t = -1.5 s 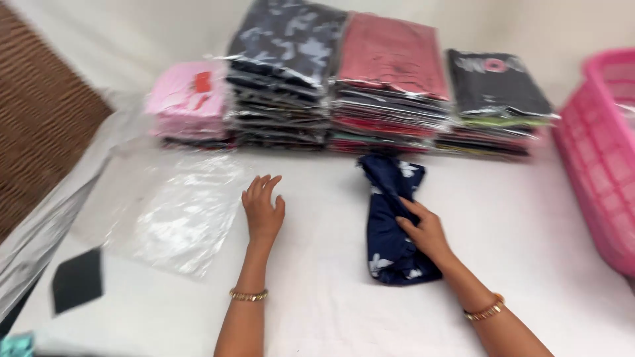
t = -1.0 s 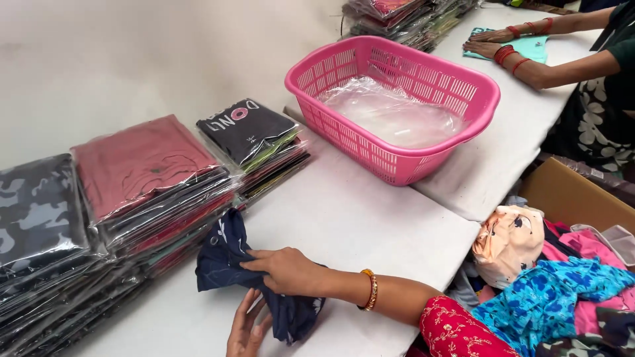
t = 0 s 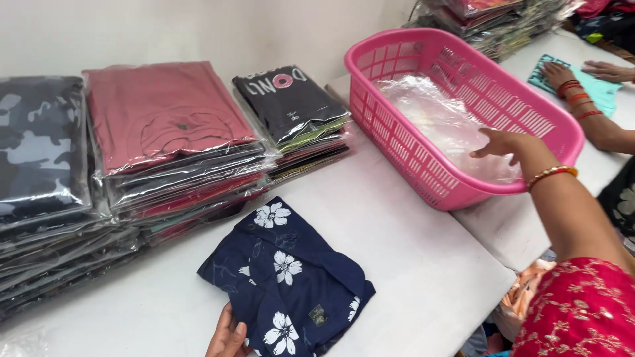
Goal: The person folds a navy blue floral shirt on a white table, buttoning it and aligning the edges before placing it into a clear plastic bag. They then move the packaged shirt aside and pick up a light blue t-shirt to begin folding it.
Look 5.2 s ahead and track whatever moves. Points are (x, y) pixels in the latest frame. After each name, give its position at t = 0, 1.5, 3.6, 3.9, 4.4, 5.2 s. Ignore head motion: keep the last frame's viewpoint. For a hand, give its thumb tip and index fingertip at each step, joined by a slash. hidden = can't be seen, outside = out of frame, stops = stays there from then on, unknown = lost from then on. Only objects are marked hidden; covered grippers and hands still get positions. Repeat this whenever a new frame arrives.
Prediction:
clear plastic bag: hidden (440, 102) (445, 109) (312, 215) (138, 352) outside
left hand: (242, 319)/(240, 298) (188, 293)/(185, 269) outside outside/(38, 339) outside (252, 345)/(249, 332)
right hand: (470, 156)/(478, 128) (490, 112)/(488, 89) (486, 106)/(481, 110) (345, 223)/(325, 220) outside/(245, 342) (302, 263)/(294, 231)

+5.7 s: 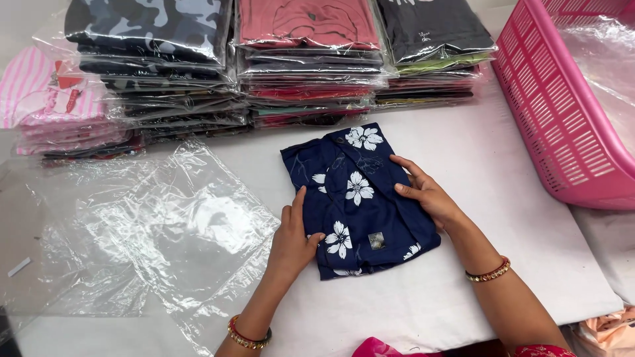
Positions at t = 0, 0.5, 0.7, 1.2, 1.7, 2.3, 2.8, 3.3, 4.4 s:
navy blue floral shirt: (359, 201) (369, 202) (372, 204) (383, 202) (376, 201) (375, 199) (381, 203) (403, 207) (341, 286)
clear plastic bag: (193, 238) (193, 238) (193, 238) (193, 238) (193, 238) (195, 233) (223, 226) (223, 232) (237, 216)
left hand: (323, 236)/(301, 187) (335, 237)/(301, 199) (336, 240)/(302, 211) (380, 230)/(358, 191) (376, 243)/(372, 205) (256, 257)/(244, 231) (287, 226)/(289, 207) (307, 243)/(315, 240) (299, 232)/(328, 192)
right hand: (394, 186)/(390, 158) (390, 195)/(385, 160) (392, 196)/(386, 161) (382, 203)/(378, 170) (382, 202)/(376, 170) (386, 198)/(377, 168) (394, 197)/(383, 168) (448, 219)/(426, 177) (405, 286)/(361, 266)

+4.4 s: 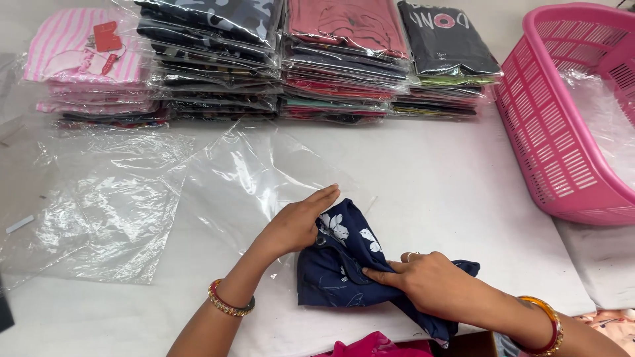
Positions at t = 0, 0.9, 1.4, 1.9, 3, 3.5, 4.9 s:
navy blue floral shirt: (367, 273) (334, 236) (337, 195) (353, 192) (343, 188) (349, 189) (343, 202)
clear plastic bag: (273, 198) (319, 198) (345, 194) (355, 195) (340, 191) (344, 192) (345, 198)
left hand: (307, 228)/(339, 191) (356, 262)/(395, 225) (400, 271)/(433, 230) (279, 175)/(276, 162) (273, 173)/(271, 160) (274, 174)/(271, 161) (278, 185)/(269, 166)
right hand: (408, 285)/(366, 264) (371, 255)/(363, 242) (361, 215)/(338, 181) (356, 265)/(340, 229) (305, 211)/(295, 204) (305, 209)/(291, 177) (372, 281)/(348, 237)

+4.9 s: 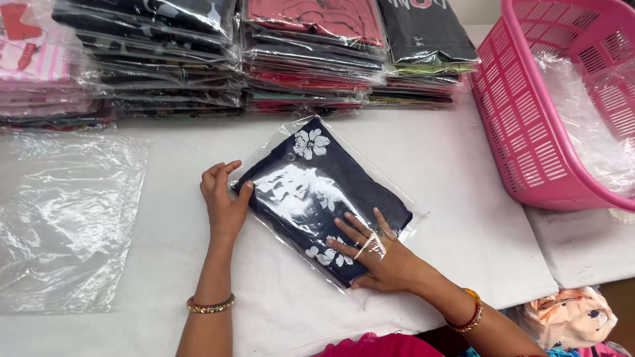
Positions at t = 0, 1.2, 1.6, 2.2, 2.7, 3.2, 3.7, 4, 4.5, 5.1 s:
navy blue floral shirt: (322, 201) (309, 189) (318, 192) (314, 191) (312, 189) (309, 189) (311, 196) stops
clear plastic bag: (324, 201) (313, 196) (316, 195) (313, 196) (313, 195) (310, 195) (313, 202) stops
left hand: (251, 186)/(240, 164) (353, 243)/(348, 211) (363, 274)/(382, 244) (364, 268)/(388, 250) (365, 271)/(387, 256) (363, 273)/(387, 258) (365, 271)/(388, 257) (368, 277)/(395, 266) (323, 220)/(321, 192) (325, 229)/(320, 192)
right hand: (354, 283)/(329, 239) (352, 258)/(330, 238) (367, 267)/(347, 245) (301, 219)/(292, 178) (281, 200)/(278, 154) (272, 189)/(272, 144) (273, 177)/(276, 136) (289, 244)/(273, 208) (349, 285)/(331, 252) (350, 307)/(333, 281)

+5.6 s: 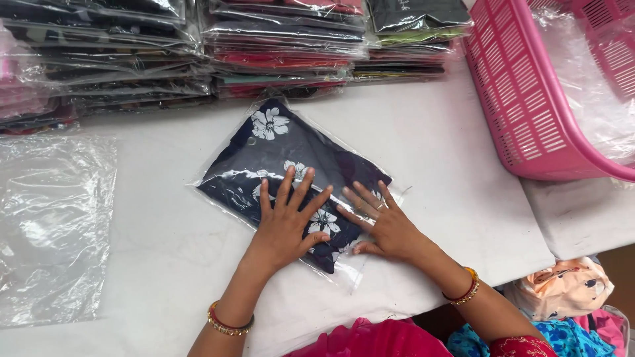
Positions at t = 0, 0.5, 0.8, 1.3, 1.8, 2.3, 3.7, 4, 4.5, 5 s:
navy blue floral shirt: (293, 185) (290, 184) (291, 183) (280, 181) (277, 187) (285, 195) (278, 191) (282, 190) (287, 189) (288, 180)
clear plastic bag: (296, 190) (291, 189) (293, 188) (282, 188) (280, 194) (288, 204) (280, 198) (283, 195) (289, 195) (290, 189)
left hand: (330, 238)/(329, 189) (324, 255)/(328, 203) (339, 305)/(357, 261) (260, 294)/(268, 290) (249, 291)/(249, 289) (257, 297)/(245, 288) (294, 283)/(313, 250) (287, 265)/(289, 260) (291, 264)/(298, 260) (287, 272)/(308, 253)
right hand: (351, 252)/(338, 213) (373, 218)/(374, 186) (393, 183)/(393, 163) (383, 229)/(366, 208) (373, 239)/(371, 238) (368, 247)/(368, 238) (343, 226)/(338, 215) (329, 271)/(317, 270) (292, 264)/(286, 243) (306, 277)/(289, 247)

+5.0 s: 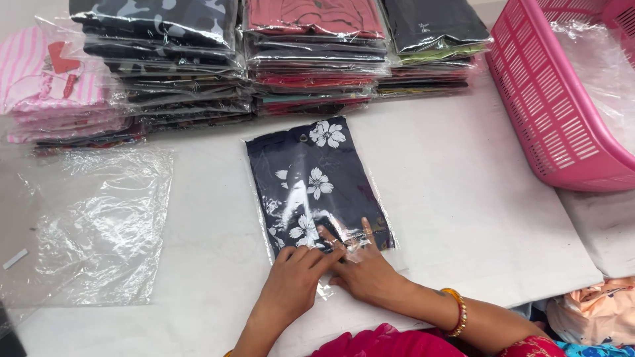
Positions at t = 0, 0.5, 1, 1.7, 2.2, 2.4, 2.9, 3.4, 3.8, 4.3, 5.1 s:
navy blue floral shirt: (316, 188) (311, 192) (310, 189) (311, 190) (311, 189) (309, 191) (311, 187) (307, 189) (308, 193) (311, 201) (316, 201)
left hand: (314, 272)/(334, 255) (273, 296)/(295, 287) (283, 296)/(282, 293) (283, 277)/(278, 280) (280, 277)/(259, 247) (282, 279)/(260, 238) (261, 269)/(265, 267) (263, 269)/(265, 260) (267, 287)/(274, 280) (270, 264)/(246, 232) (283, 262)/(255, 222)
right hand: (333, 281)/(317, 251) (412, 257)/(391, 253) (396, 257)/(396, 257) (395, 240)/(396, 244) (391, 241)/(390, 222) (389, 250)/(382, 219) (400, 231)/(397, 228) (388, 232)/(388, 224) (396, 246)/(394, 242) (390, 234)/(386, 206) (370, 235)/(363, 192)

